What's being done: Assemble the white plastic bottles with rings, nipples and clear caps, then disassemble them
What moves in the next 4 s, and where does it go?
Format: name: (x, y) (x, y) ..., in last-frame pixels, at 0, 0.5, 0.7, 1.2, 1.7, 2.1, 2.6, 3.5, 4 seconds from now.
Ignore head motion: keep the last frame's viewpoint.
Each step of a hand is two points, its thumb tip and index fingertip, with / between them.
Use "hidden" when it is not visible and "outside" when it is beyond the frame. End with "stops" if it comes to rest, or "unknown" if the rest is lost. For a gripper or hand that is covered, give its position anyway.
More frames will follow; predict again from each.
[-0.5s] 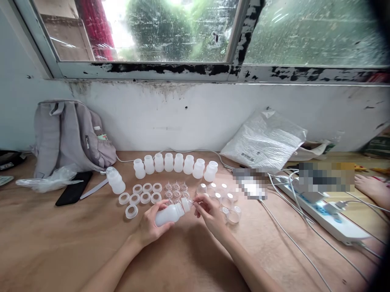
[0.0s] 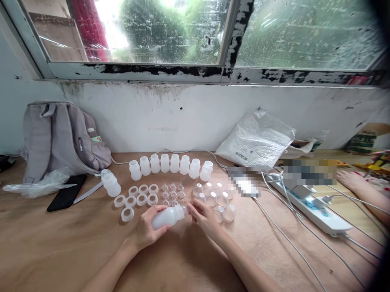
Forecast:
white plastic bottle with ring and nipple: (166, 217) (167, 221) (167, 219) (167, 220) (169, 225) (175, 233) (169, 221) (163, 217) (168, 223)
clear plastic cap: (183, 210) (183, 215) (183, 213) (182, 214) (183, 215) (187, 218) (180, 212) (180, 210) (183, 221)
left hand: (168, 225)/(167, 209) (169, 229)/(169, 212) (170, 227)/(170, 211) (171, 232)/(170, 210) (176, 238)/(175, 219) (182, 237)/(181, 218) (172, 229)/(170, 209) (164, 226)/(164, 206) (165, 232)/(168, 211)
right hand: (188, 205)/(191, 214) (186, 206)/(196, 217) (187, 204)/(192, 213) (186, 206)/(190, 214) (179, 220)/(177, 212) (181, 218)/(180, 217) (182, 211)/(179, 204) (190, 213)/(189, 201) (184, 225)/(184, 213)

